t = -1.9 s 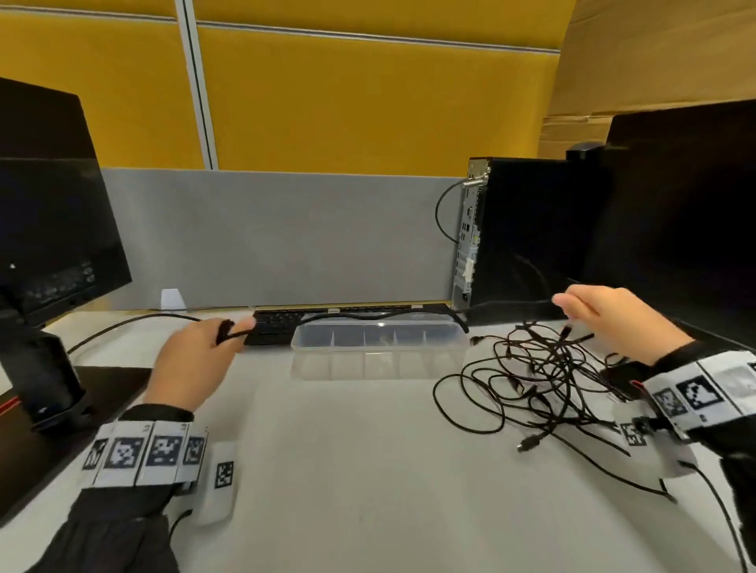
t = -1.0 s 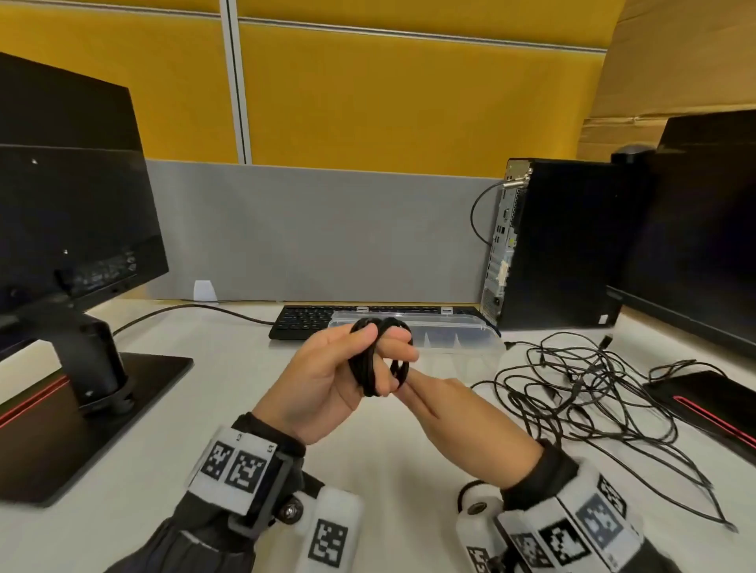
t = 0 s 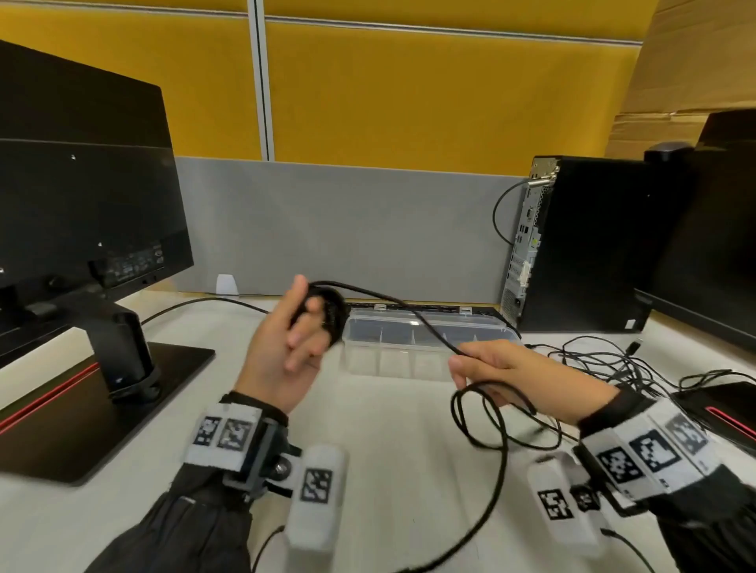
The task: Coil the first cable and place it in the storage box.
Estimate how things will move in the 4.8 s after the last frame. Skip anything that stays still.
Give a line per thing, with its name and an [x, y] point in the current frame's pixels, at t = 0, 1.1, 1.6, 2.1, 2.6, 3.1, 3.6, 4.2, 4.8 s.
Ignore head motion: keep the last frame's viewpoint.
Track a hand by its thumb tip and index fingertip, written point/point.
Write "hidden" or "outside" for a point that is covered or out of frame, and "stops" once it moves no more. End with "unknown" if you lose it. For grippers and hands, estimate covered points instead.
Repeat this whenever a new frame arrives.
thick black cable: [328, 314] [200, 310] [170, 323] [139, 330] [319, 318] [323, 319] [359, 347] [312, 308] [332, 310]
left hand: [298, 279]/[315, 306] [159, 290]/[181, 296] [123, 309]/[144, 312] [92, 328]/[107, 328] [290, 280]/[313, 311] [303, 276]/[326, 296] [360, 307]/[382, 332] [320, 285]/[340, 278] [310, 285]/[330, 296]
right hand: [448, 357]/[460, 387] [597, 320]/[639, 362] [725, 304]/[708, 280] [660, 274]/[646, 275] [408, 341]/[408, 301] [453, 311]/[456, 326] [397, 316]/[396, 323] [367, 404]/[357, 416] [401, 351]/[399, 376]

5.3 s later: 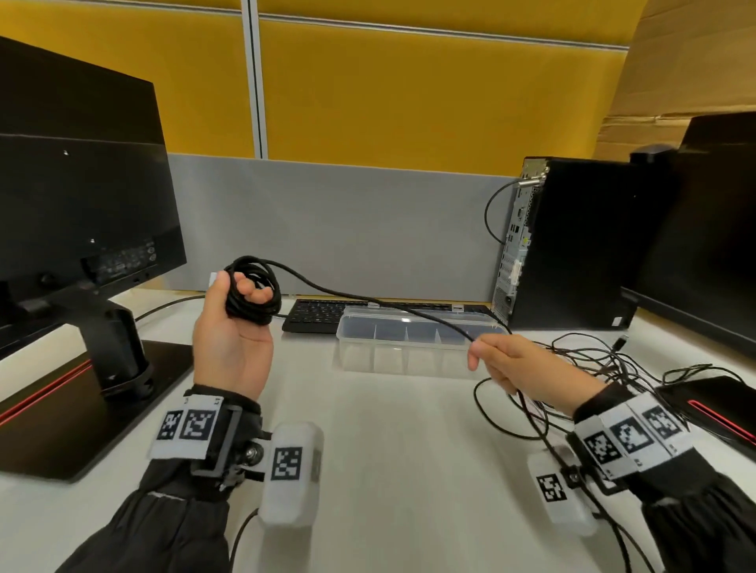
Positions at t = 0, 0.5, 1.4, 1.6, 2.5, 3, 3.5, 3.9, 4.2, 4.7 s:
thick black cable: [253, 289] [276, 300] [279, 298] [332, 334] [309, 307] [385, 399] [388, 351] [403, 326] [381, 330] [385, 350]
left hand: [223, 272]/[239, 276] [275, 276]/[295, 272] [275, 273]/[293, 272] [347, 304]/[355, 331] [296, 278]/[320, 289] [401, 411]/[396, 396] [399, 358]/[390, 314] [409, 339]/[401, 317] [375, 310]/[376, 332] [365, 311]/[383, 327]
right hand: [469, 340]/[466, 369] [361, 477]/[373, 475] [349, 417]/[365, 440] [356, 329]/[369, 350] [349, 414]/[355, 430] [387, 354]/[371, 355] [400, 334]/[389, 333] [420, 319]/[394, 331] [400, 334]/[385, 352] [447, 315]/[440, 322]

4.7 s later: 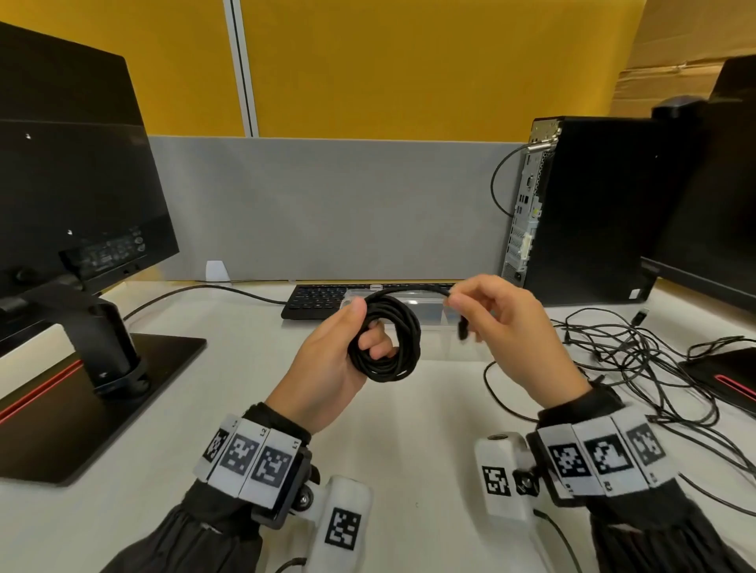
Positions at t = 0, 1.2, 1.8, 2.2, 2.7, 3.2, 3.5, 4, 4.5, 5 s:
thick black cable: [385, 337] [386, 361] [390, 356] [393, 355] [339, 332] [356, 340] [374, 343] [378, 349] [381, 360] [385, 360]
left hand: [360, 295]/[382, 312] [366, 315]/[397, 344] [362, 314]/[395, 338] [364, 306]/[383, 334] [314, 284]/[330, 313] [350, 297]/[355, 318] [349, 290]/[376, 322] [354, 290]/[390, 309] [363, 300]/[378, 346] [374, 300]/[400, 330]
right hand: [453, 295]/[445, 304] [399, 341]/[378, 347] [379, 352]/[394, 318] [387, 344]/[398, 327] [403, 337]/[409, 329] [375, 332]/[385, 358] [406, 312]/[395, 317] [405, 318]/[392, 318] [400, 335]/[395, 323] [398, 319]/[387, 326]

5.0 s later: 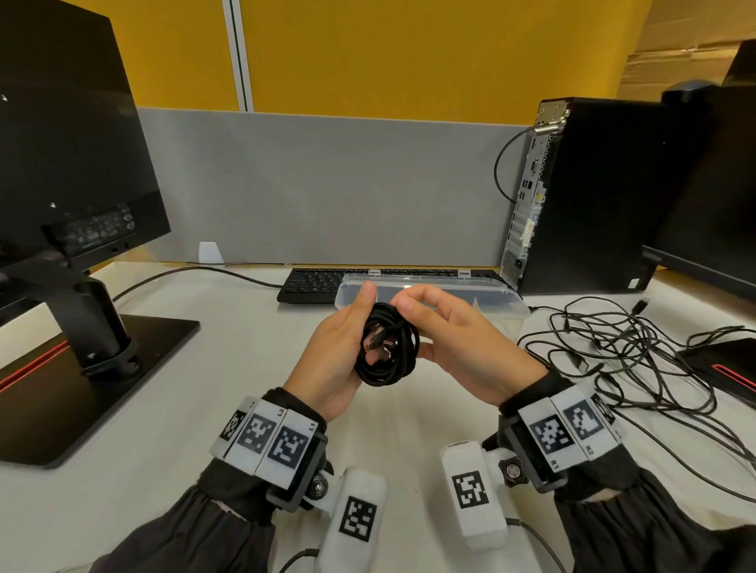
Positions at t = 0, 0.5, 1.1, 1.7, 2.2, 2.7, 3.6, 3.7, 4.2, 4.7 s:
thick black cable: [386, 344] [382, 343] [367, 351] [368, 332] [359, 341] [352, 330] [337, 312] [334, 308] [368, 281] [355, 290]
left hand: [377, 281]/[401, 313] [365, 283]/[389, 319] [359, 282]/[378, 300] [388, 294]/[389, 279] [387, 296]/[372, 307] [374, 285]/[383, 270] [334, 261]/[340, 264] [326, 259]/[335, 262] [320, 250]/[336, 250] [347, 302]/[345, 290]
right hand: [401, 301]/[389, 309] [385, 314]/[382, 306] [361, 339]/[369, 303] [383, 312]/[408, 322] [371, 325]/[399, 331] [369, 307]/[397, 314] [364, 310]/[363, 302] [360, 309]/[355, 298] [387, 277]/[368, 262] [362, 283]/[360, 285]

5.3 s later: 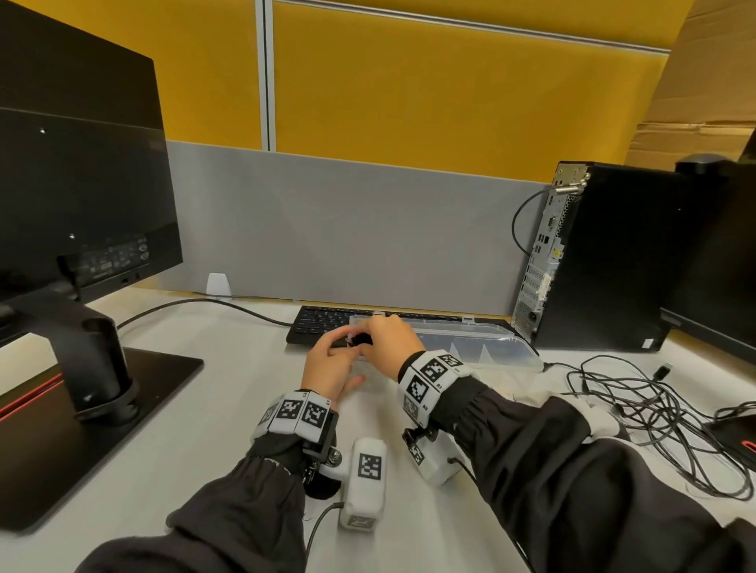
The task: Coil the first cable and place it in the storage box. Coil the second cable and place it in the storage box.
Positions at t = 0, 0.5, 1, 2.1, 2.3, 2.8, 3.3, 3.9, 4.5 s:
thick black cable: [360, 340] [364, 347] [370, 369] [393, 383] stops
thin black cable: hidden hidden hidden [528, 373] [514, 339] [468, 333] [460, 351] [420, 298] [473, 385]
left hand: [358, 351]/[357, 330] [355, 347]/[355, 338] [357, 347]/[351, 339] [509, 412]/[496, 350] [523, 379]/[509, 358] [409, 347]/[405, 322] [456, 352]/[458, 376] [368, 317]/[382, 356] [485, 413]/[447, 395]
right hand: [357, 342]/[348, 332] [367, 347]/[360, 338] [361, 358]/[359, 359] [536, 378]/[542, 386] [542, 342]/[530, 349] [571, 316]/[562, 323] [467, 344]/[469, 358] [475, 338]/[473, 353] [476, 389]/[474, 373]

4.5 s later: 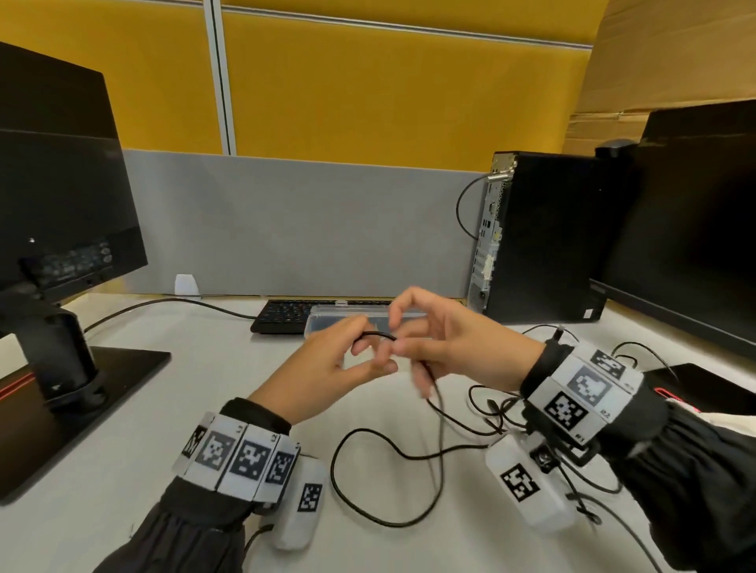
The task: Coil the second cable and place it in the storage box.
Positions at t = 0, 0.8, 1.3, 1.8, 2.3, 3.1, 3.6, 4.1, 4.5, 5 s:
thin black cable: [390, 343] [353, 362] [342, 338] [364, 330] [339, 345] [364, 283] [310, 317] [353, 327] [335, 332] [371, 335]
left hand: [398, 363]/[374, 356] [294, 292]/[311, 313] [298, 280]/[319, 280] [353, 322]/[365, 349] [333, 301]/[352, 295] [231, 277]/[225, 302] [293, 305]/[293, 339] [346, 305]/[373, 312] [323, 305]/[342, 294] [358, 309]/[377, 336]
right hand: [391, 345]/[389, 332] [445, 319]/[454, 265] [348, 350]/[348, 359] [406, 292]/[394, 298] [359, 379]/[341, 391] [570, 308]/[576, 336] [487, 273]/[512, 223] [376, 308]/[367, 315] [345, 395]/[345, 417] [379, 319]/[366, 323]

